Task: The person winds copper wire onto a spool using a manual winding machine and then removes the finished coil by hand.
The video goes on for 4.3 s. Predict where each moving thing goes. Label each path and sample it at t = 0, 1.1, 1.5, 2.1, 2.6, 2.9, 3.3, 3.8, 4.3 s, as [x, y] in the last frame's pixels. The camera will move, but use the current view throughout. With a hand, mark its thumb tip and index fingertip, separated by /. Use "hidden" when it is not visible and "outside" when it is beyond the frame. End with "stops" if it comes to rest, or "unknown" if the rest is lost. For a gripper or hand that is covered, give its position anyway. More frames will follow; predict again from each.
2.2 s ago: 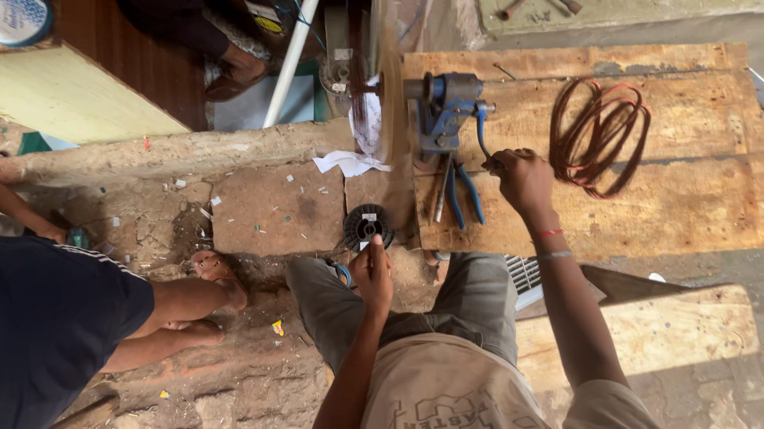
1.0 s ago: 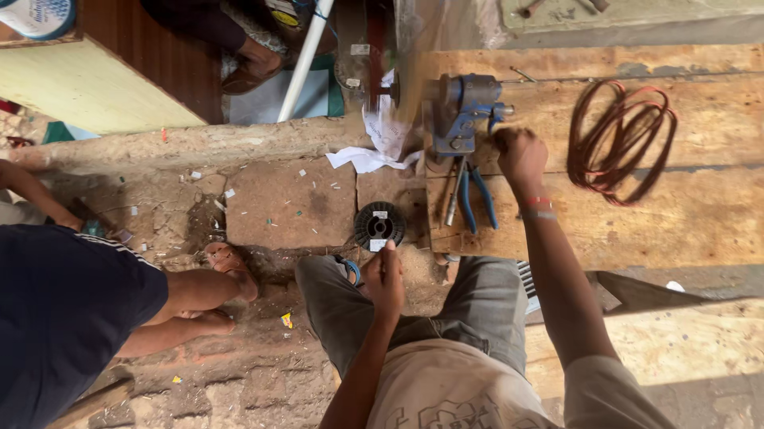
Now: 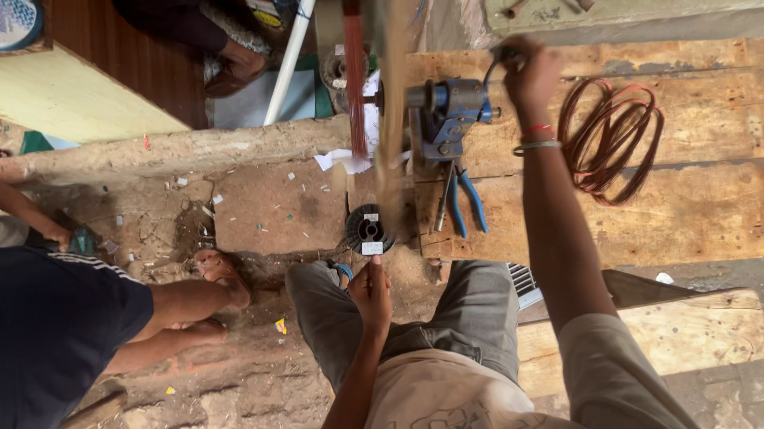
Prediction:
blue winder crank with black handle: [499, 57] [528, 56] [494, 102] [514, 154] [518, 42] [491, 105] [496, 166] [531, 54] [492, 116]
right hand: [502, 51]/[501, 46] [544, 53]/[540, 38] [487, 92]/[491, 81] [522, 156]/[528, 150] [528, 49]/[530, 29] [487, 88]/[495, 83] [503, 176]/[506, 164] [545, 46]/[547, 35] [477, 115]/[486, 109]

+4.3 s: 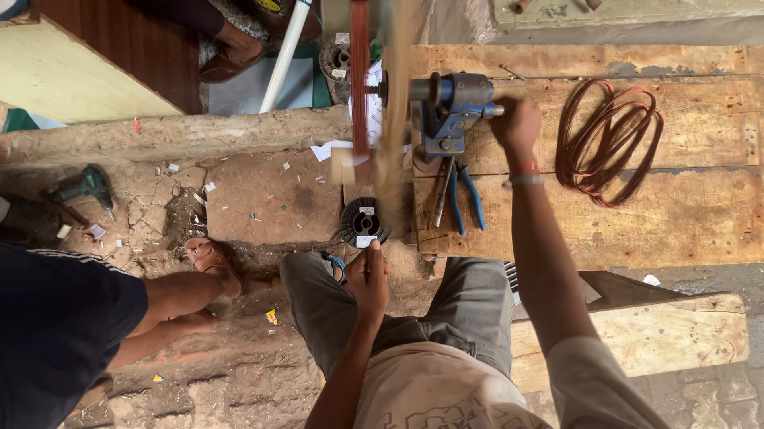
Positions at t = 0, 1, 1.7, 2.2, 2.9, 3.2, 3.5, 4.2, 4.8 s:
blue winder crank with black handle: [498, 111] [512, 34] [512, 160] [531, 34] [490, 144] [493, 148] [497, 152] [529, 179] [529, 179]
wooden coil winding form: [394, 91] [395, 86] [396, 81] [406, 84] [400, 86] [397, 67] [392, 68] [392, 94] hidden
single copper wire coil: [359, 79] [361, 74] [360, 68] [367, 59] [373, 85] [361, 55] [357, 70] hidden hidden
left hand: [375, 248]/[379, 276] [376, 249]/[379, 276] [378, 251]/[382, 278] [376, 247]/[381, 279] [370, 194]/[376, 226] [360, 177]/[364, 177] outside [378, 107]/[377, 72] [327, 71]/[333, 51]
right hand: [483, 109]/[492, 103] [525, 37]/[522, 20] [522, 158]/[525, 156] [544, 39]/[548, 19] [498, 149]/[495, 140] [503, 140]/[505, 129] [435, 11]/outside [441, 16]/[424, 10] [360, 53]/[367, 55]

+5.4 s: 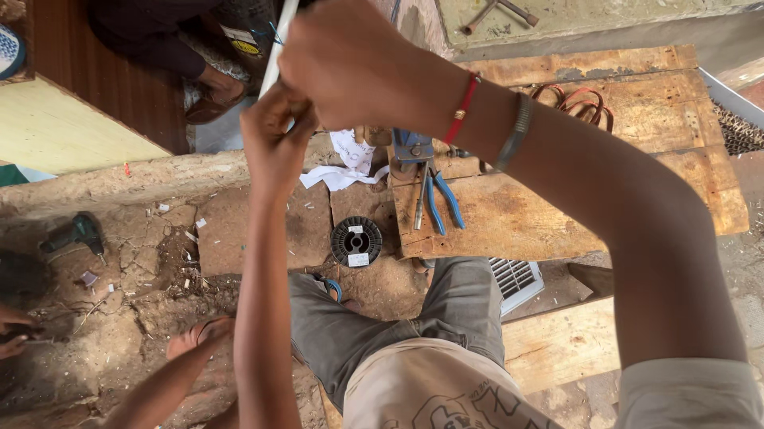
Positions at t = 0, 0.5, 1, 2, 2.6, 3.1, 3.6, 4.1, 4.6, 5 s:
wooden coil winding form: hidden [365, 131] [372, 134] [367, 121] [367, 121] [372, 130] [356, 109] [355, 88] stops
single copper wire coil: hidden hidden hidden [339, 126] [339, 126] [342, 132] [330, 111] [331, 93] [316, 85] [314, 90]
left hand: [311, 110]/[319, 105] [322, 111]/[320, 105] [320, 112]/[320, 116] [285, 122]/[303, 120] [330, 147]/[335, 151] [301, 127]/[297, 123] [297, 49]/[325, 77] [347, 53]/[331, 71] [318, 9]/[317, 37] [317, 6]/[300, 33]
right hand: [343, 89]/[342, 87] [330, 99]/[331, 93] [341, 96]/[339, 85] [391, 250]/[384, 255] [400, 119]/[387, 109] [392, 219]/[387, 209] [324, 211]/[344, 139] [344, 166]/[324, 166] [344, 153]/[317, 151] [324, 145]/[310, 143]

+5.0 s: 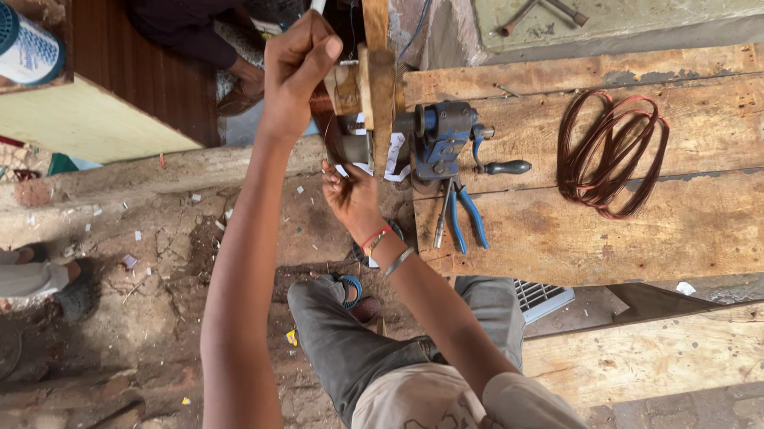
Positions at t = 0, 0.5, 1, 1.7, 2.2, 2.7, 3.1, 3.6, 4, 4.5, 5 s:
single copper wire coil: [330, 129] [287, 203] [381, 341] [399, 362] [412, 391] [401, 412] [404, 385] [396, 384] [395, 362] [661, 167] [595, 137]
left hand: [332, 44]/[315, 69] [207, 166]/[225, 198] [360, 284]/[365, 313] [385, 298]/[384, 296] [391, 302]/[393, 296] [377, 301]/[389, 287] [389, 315]/[397, 311] [394, 313]/[397, 311] [348, 323]/[335, 323] [406, 314]/[400, 276] [390, 297]/[393, 284]
right hand: [346, 163]/[332, 161] [349, 193]/[344, 197] [391, 310]/[388, 318] [416, 302]/[402, 294] [417, 281]/[417, 281] [414, 313]/[402, 311] [415, 307]/[416, 300] [411, 325]/[417, 313] [428, 335]/[429, 325] [634, 191]/[623, 202] [559, 167]/[572, 164]

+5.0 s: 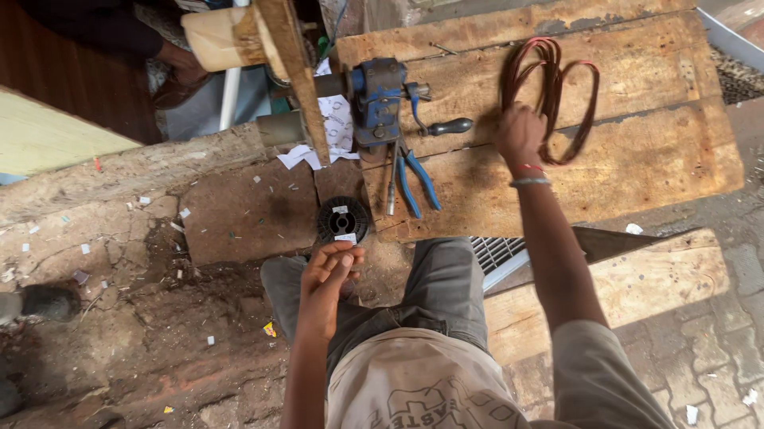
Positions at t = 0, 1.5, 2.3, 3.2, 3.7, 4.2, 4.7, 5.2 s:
blue winder crank with black handle: [441, 127] [441, 127] [441, 127] [441, 127] [441, 127] [433, 148] [447, 145] [450, 150]
wooden coil winding form: [298, 72] [298, 72] [298, 72] [298, 72] [298, 72] [298, 72] [319, 82] [320, 119]
single copper wire coil: [531, 83] [614, 128] [354, 267] [287, 252] hidden hidden hidden hidden
bunch of copper wire coils: [553, 101] [609, 136] [328, 315] [276, 258] hidden hidden hidden hidden
left hand: [347, 259]/[350, 248] [322, 261]/[336, 258] [394, 288]/[402, 287] [198, 303]/[199, 311] [251, 310]/[261, 304] [264, 212]/[250, 190] [291, 193]/[309, 206] [326, 247]/[345, 267]
right hand: [505, 122]/[517, 118] [615, 130]/[620, 124] [390, 265]/[406, 205] [317, 251]/[312, 258] [105, 156]/[106, 154] [442, 159]/[447, 152] [431, 131]/[433, 139] [430, 136]/[438, 148]

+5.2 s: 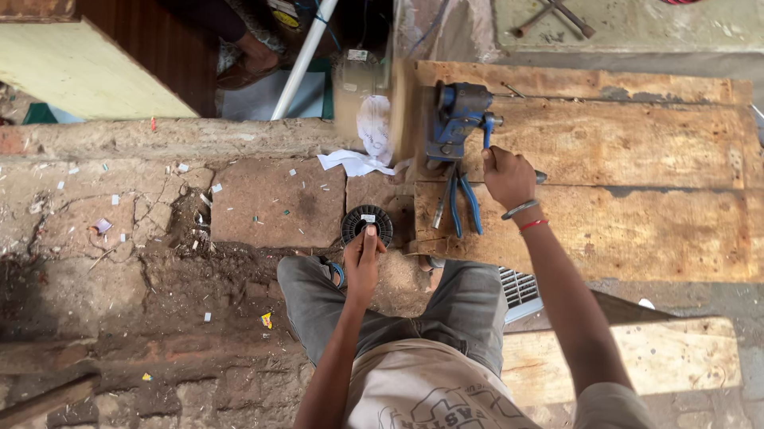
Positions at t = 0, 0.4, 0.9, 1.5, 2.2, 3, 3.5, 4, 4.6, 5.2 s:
blue winder crank with black handle: [501, 167] [514, 142] [529, 88] [501, 102] [502, 170] [510, 67] [487, 143] [518, 143] [509, 63] [491, 131]
wooden coil winding form: [403, 107] [417, 99] [412, 80] [402, 94] [397, 97] [405, 103] [405, 92] [403, 79] [390, 87] [386, 81]
left hand: [369, 229]/[380, 253] [367, 231]/[376, 256] [374, 242]/[379, 264] [372, 241]/[378, 264] [370, 245]/[376, 269] [372, 245]/[371, 270] [373, 243]/[373, 270] [369, 241]/[372, 264] [364, 238]/[371, 258] [355, 246]/[366, 269]
right hand: [485, 151]/[488, 164] [505, 128]/[517, 149] [554, 29]/[545, 52] [499, 100]/[500, 90] [509, 175]/[511, 170] [522, 63]/[517, 54] [488, 151]/[494, 148] [535, 151]/[527, 143] [524, 61]/[530, 51] [380, 236]/[369, 232]

